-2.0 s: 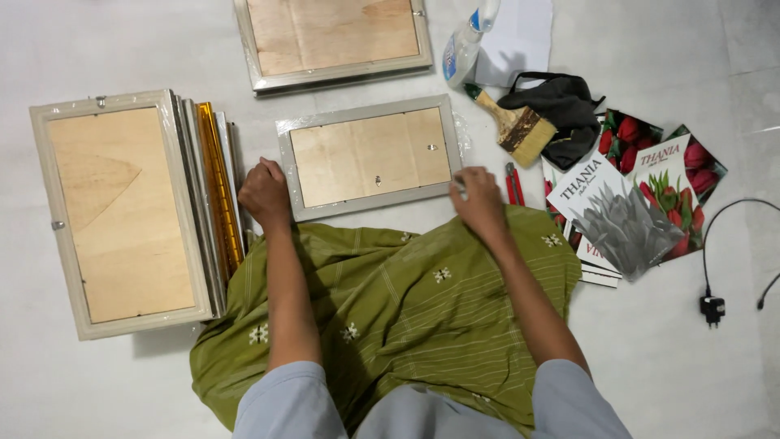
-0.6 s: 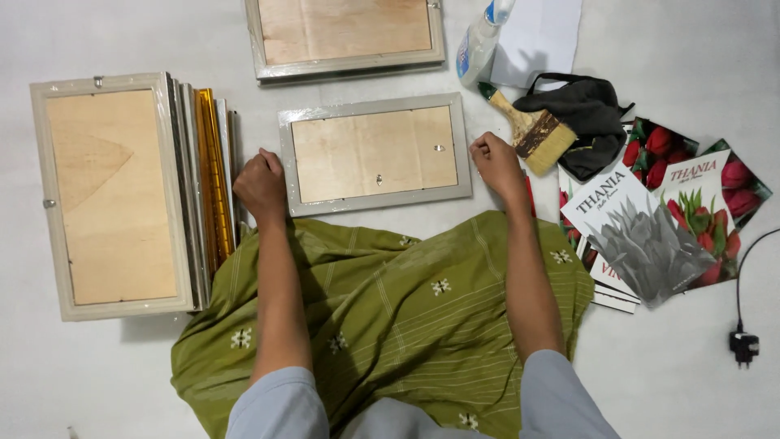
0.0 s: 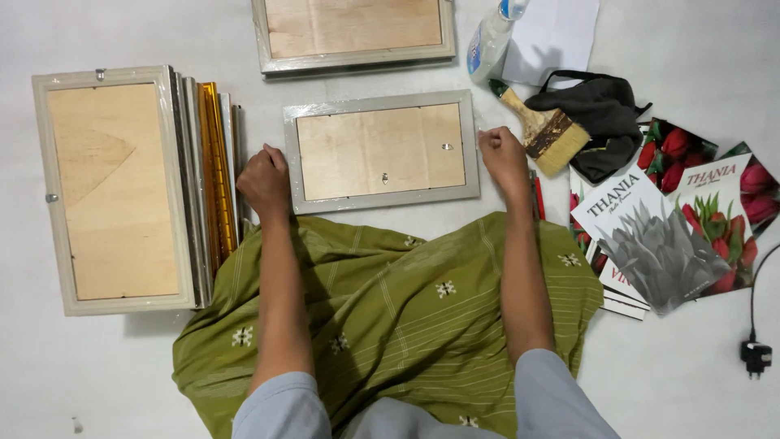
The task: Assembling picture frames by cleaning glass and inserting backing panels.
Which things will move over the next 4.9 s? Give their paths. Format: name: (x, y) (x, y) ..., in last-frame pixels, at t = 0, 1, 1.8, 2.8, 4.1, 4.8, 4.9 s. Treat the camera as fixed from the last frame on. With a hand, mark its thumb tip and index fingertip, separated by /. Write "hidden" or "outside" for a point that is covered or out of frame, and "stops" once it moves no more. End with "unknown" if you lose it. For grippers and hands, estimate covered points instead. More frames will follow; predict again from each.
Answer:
right hand: (480, 140)/(483, 142) (485, 137)/(475, 138) (480, 139)/(476, 136) (450, 154)/(472, 142) (452, 151)/(470, 149) (457, 145)/(475, 142) (456, 146)/(474, 144)

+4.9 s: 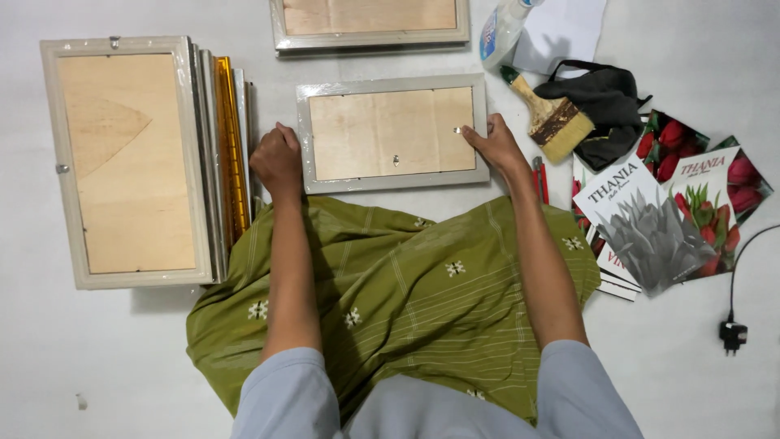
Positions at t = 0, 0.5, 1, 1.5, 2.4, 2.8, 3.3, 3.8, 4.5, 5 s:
left hand: (279, 126)/(287, 148) (279, 127)/(288, 148) (280, 130)/(289, 150) (280, 131)/(289, 152) (284, 132)/(292, 153) (283, 134)/(290, 155) (284, 133)/(290, 154) (284, 134)/(292, 155) (327, 155)/(320, 143) (327, 144)/(327, 149)
right hand: (464, 130)/(480, 129) (451, 139)/(481, 125) (487, 136)/(493, 134) (447, 141)/(483, 142) (481, 142)/(491, 145) (467, 150)/(490, 148) (462, 152)/(471, 148) (466, 151)/(472, 148) (467, 150)/(483, 150) (471, 150)/(485, 151)

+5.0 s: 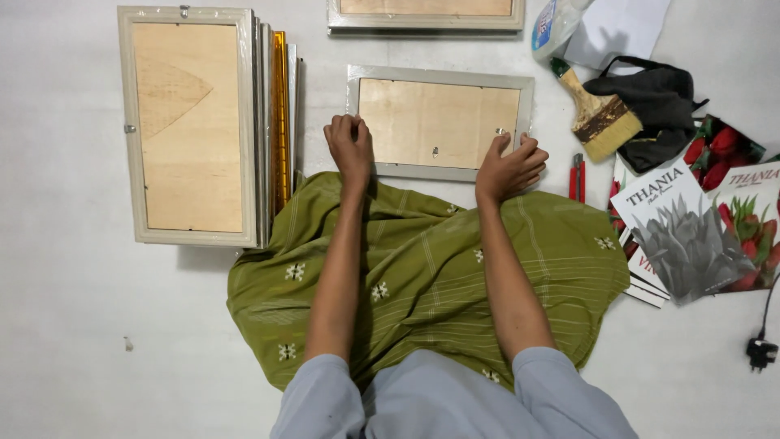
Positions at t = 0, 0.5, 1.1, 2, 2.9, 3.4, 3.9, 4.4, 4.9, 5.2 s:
grey picture frame with plywood back: (439, 124) (428, 120) (413, 92) outside outside stops
beige picture frame with plywood back: (188, 127) (188, 127) (188, 127) (188, 127) (170, 99) (192, 116) (398, 119) (477, 153) (464, 126) (449, 117)
left hand: (362, 122)/(362, 127) (355, 128)/(332, 124) (334, 94)/(320, 91) outside (195, 174)/(191, 189) (186, 190)/(180, 206) (305, 184)/(288, 157) (341, 185)/(330, 163) (354, 139)/(343, 131) (372, 113)/(359, 113)
right hand: (507, 137)/(521, 139) (509, 134)/(528, 130) (508, 98)/(514, 97) outside outside outside (538, 104)/(545, 101) (604, 178)/(633, 167) (577, 155)/(595, 137) (529, 133)/(538, 127)

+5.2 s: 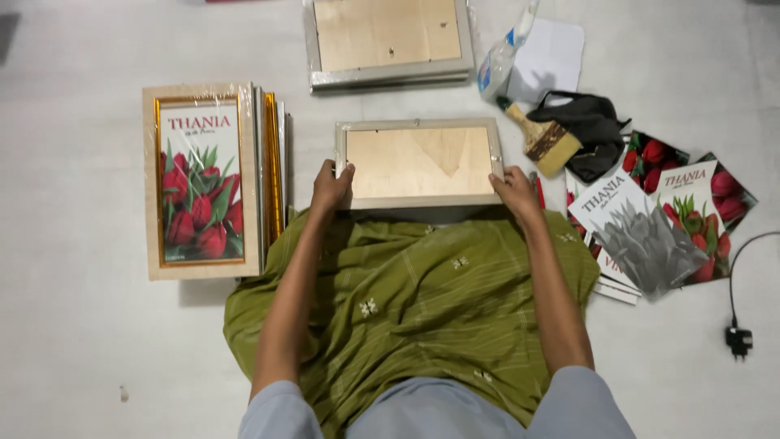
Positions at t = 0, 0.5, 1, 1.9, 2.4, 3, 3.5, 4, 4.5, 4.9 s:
beige picture frame with plywood back: (418, 163) (423, 144) (417, 156) (416, 166) stops
wide wooden paintbrush: (542, 138) (542, 138) (542, 138) (538, 152) (503, 127) (503, 122) (518, 153) (484, 177) (481, 183) (466, 168)
left hand: (353, 167)/(343, 169) (347, 149)/(335, 147) (356, 161)/(339, 162) (325, 177)/(321, 179) (322, 183)/(316, 176) (332, 207)/(319, 178) stops
right hand: (490, 175)/(498, 170) (486, 167)/(501, 159) (480, 172)/(493, 170) (516, 151)/(531, 137) (496, 116)/(504, 111) (485, 130)/(498, 142) (496, 158)/(510, 180) (478, 181)/(480, 173) (471, 193)/(478, 173) (451, 174)/(452, 169)

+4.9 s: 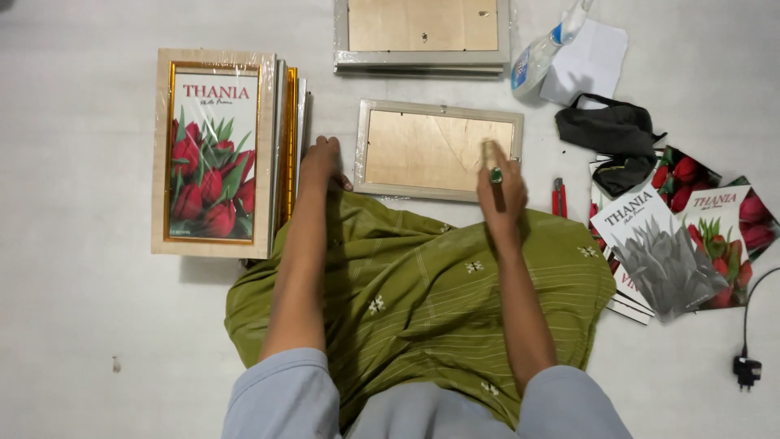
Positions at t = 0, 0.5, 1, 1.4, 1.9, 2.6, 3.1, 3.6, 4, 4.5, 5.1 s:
wide wooden paintbrush: (491, 161) (446, 144) (403, 132) (373, 148) (376, 118) (407, 70) (432, 123) (458, 155) (509, 126) (548, 167) (470, 182)
left hand: (345, 186)/(331, 154) (343, 173)/(332, 152) (339, 179)/(328, 151) (336, 171)/(328, 152) (332, 168)/(325, 153) (328, 157)/(330, 155) (329, 154)/(331, 155) (349, 184)/(335, 155) stops
right hand: (478, 169)/(478, 162) (430, 153)/(435, 154) (384, 147)/(396, 155) (357, 158)/(374, 169) (363, 131)/(377, 141) (401, 87)/(401, 88) (420, 130)/(435, 139) (445, 168)/(460, 175) (500, 124)/(502, 135) (526, 176)/(538, 188) (452, 191)/(465, 211)

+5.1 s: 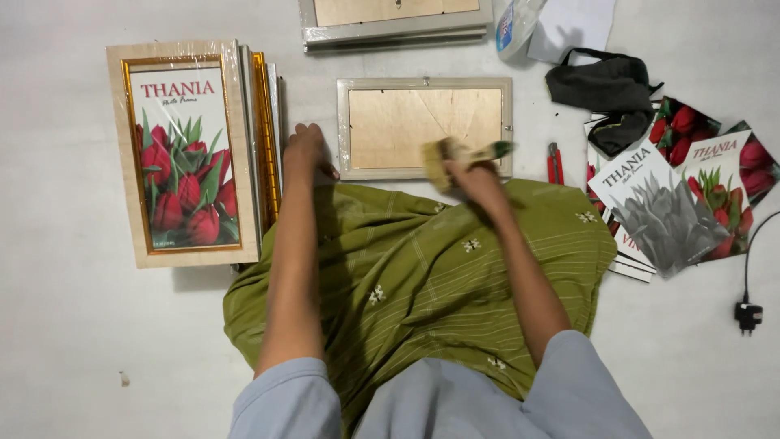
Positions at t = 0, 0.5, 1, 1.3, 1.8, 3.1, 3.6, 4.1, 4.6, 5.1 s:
wide wooden paintbrush: (456, 159) (457, 153) (417, 130) (345, 164) (503, 115) (419, 70) (388, 59) (341, 66) (345, 40) (386, 64)
left hand: (334, 176)/(316, 142) (329, 168)/(314, 139) (333, 170)/(313, 135) (324, 156)/(314, 135) (329, 160)/(311, 131) (328, 165)/(310, 131) (326, 167)/(309, 131) (334, 168)/(315, 132) (326, 166)/(312, 132) (323, 162)/(308, 130)
right hand: (438, 170)/(453, 189) (448, 161)/(451, 170) (401, 145)/(405, 155) (337, 173)/(351, 189) (489, 115)/(494, 129) (397, 87)/(407, 95) (380, 73)/(383, 71) (336, 74)/(349, 80) (345, 67)/(348, 44) (371, 78)/(378, 75)

